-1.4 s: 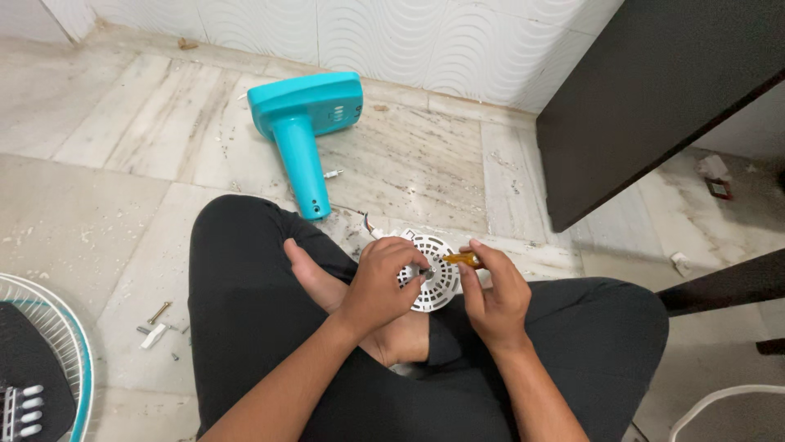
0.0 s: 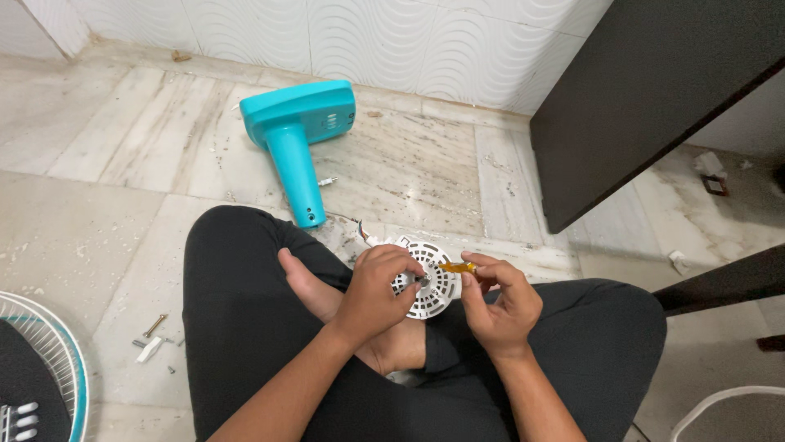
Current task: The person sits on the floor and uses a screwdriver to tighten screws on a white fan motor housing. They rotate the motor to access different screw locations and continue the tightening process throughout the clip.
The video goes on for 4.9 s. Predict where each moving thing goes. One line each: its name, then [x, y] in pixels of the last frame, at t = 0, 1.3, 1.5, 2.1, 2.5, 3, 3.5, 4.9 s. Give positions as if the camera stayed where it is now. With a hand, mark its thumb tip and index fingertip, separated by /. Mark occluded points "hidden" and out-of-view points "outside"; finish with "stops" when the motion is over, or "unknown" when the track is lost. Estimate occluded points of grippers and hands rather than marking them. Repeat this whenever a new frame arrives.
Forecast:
right hand: [465, 271]/[479, 268] [468, 268]/[469, 257] [463, 268]/[473, 266] [476, 269]/[480, 261] [473, 270]/[490, 267] [471, 278]/[493, 262] [468, 290]/[494, 270] [466, 282]/[488, 258]

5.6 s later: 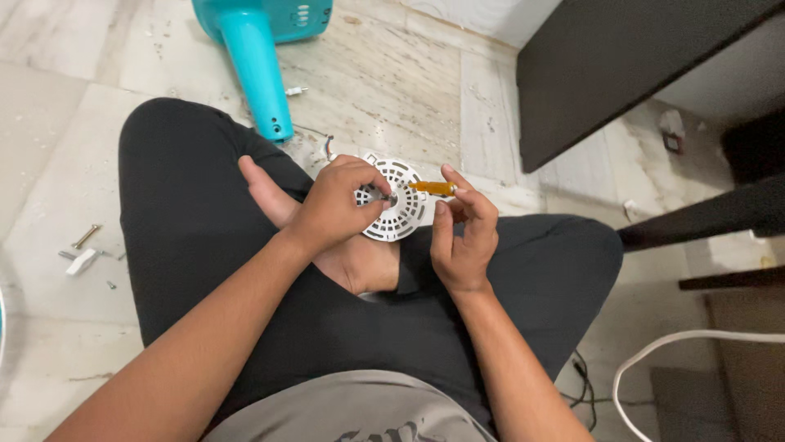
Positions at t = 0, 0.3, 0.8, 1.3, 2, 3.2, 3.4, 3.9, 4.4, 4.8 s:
white fan motor housing: [389, 199] [387, 204] [389, 207] [393, 207] [402, 197] stops
amber-handled screwdriver: [429, 188] [431, 192] [434, 196] [428, 188] [436, 181] [439, 188] [441, 187] [440, 187] [436, 185] [445, 186]
left hand: [386, 205]/[385, 192] [385, 208]/[384, 194] [387, 210]/[387, 200] [394, 210]/[391, 199] [402, 213]/[400, 198] stops
right hand: [441, 203]/[460, 192] [444, 206]/[463, 193] [452, 207]/[467, 198] [440, 194]/[451, 175] [442, 188]/[454, 167] [437, 195]/[454, 174] [450, 194]/[460, 166] [446, 198]/[450, 170] [440, 188]/[445, 167] [443, 186]/[463, 161]

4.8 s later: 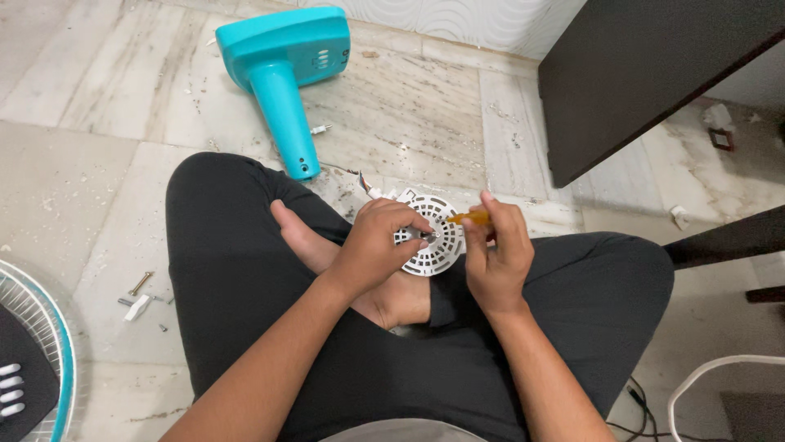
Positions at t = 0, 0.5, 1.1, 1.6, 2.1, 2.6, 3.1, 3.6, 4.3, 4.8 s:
right hand: [464, 217]/[482, 192] [462, 224]/[472, 197] [449, 224]/[474, 203] [458, 225]/[469, 213] [463, 232]/[467, 204] [461, 219]/[482, 203] [462, 231]/[463, 211] [454, 220]/[475, 218] [463, 231]/[472, 227] [466, 220]/[479, 197]

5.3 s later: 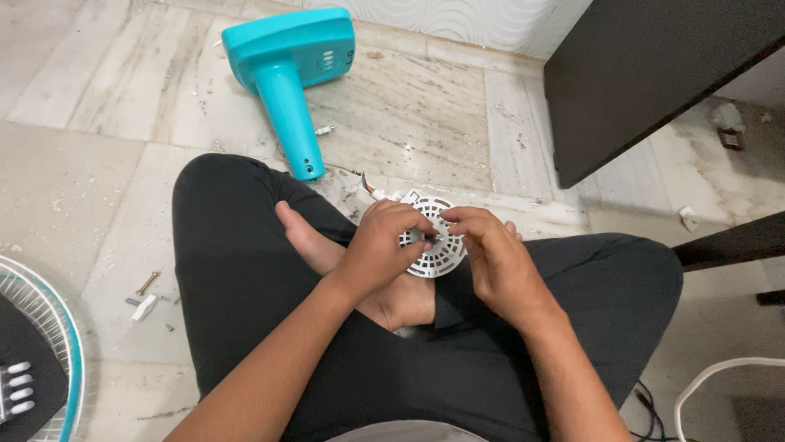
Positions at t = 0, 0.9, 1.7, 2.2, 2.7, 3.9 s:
white fan motor housing: [430, 237] [432, 235] [430, 234] [430, 233] [426, 230] [426, 216]
amber-handled screwdriver: [480, 223] [483, 221] [465, 219] [472, 221] [473, 225] [597, 248]
left hand: [430, 247]/[429, 235] [427, 246]/[427, 234] [428, 245]/[428, 233] [427, 243]/[426, 230] [429, 240]/[425, 227] [431, 200]/[426, 186]
right hand: [465, 240]/[456, 231] [472, 216]/[493, 211] [472, 223]/[481, 220] [462, 220]/[472, 216] [462, 222]/[472, 219] [625, 201]/[625, 207]

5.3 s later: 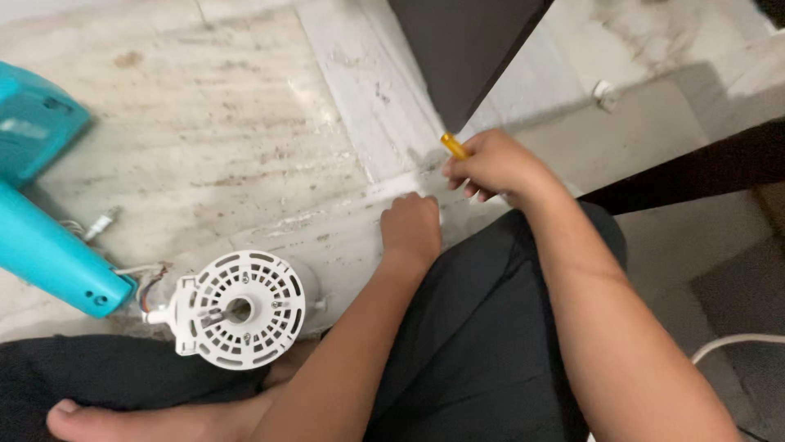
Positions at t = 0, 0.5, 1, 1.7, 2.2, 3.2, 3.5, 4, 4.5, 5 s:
white fan motor housing: [244, 309] [244, 309] [244, 309] [244, 309] [244, 309] [228, 339] [221, 332] [237, 340] [262, 339] [268, 348]
amber-handled screwdriver: [459, 151] [449, 147] [452, 164] [332, 330] [178, 400] [181, 337] [171, 352] [206, 326] [263, 325] [260, 359]
left hand: [426, 221]/[428, 219] [418, 215]/[422, 218] [373, 260]/[379, 235] outside/[98, 438] [140, 385]/[105, 335] [136, 380]/[97, 350] [203, 384]/[138, 338] [239, 430]/[100, 364] [233, 439]/[133, 362] [213, 437]/[144, 368]
right hand: [449, 170]/[449, 174] [434, 166]/[441, 171] [425, 196]/[411, 185] [281, 345]/[270, 320] [150, 435]/[126, 390] [155, 353]/[161, 331] [164, 372]/[179, 360] [190, 358]/[201, 341] [227, 351]/[236, 334] [226, 382]/[226, 365]

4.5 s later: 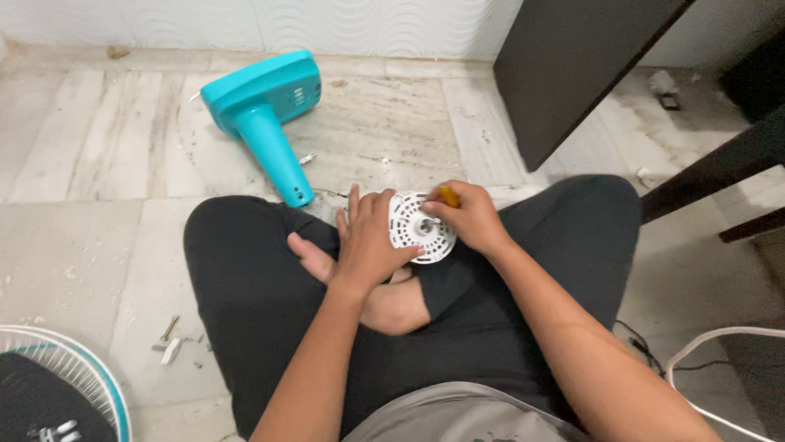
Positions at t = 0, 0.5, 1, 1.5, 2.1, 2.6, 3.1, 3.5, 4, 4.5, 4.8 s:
amber-handled screwdriver: [449, 198] [451, 208] [409, 218] [401, 214] [457, 171] [436, 211] stops
right hand: [427, 206]/[428, 203] [428, 216]/[428, 210] [410, 237]/[415, 220] [410, 236]/[405, 214] [455, 155]/[440, 163] [436, 212]/[450, 193] stops

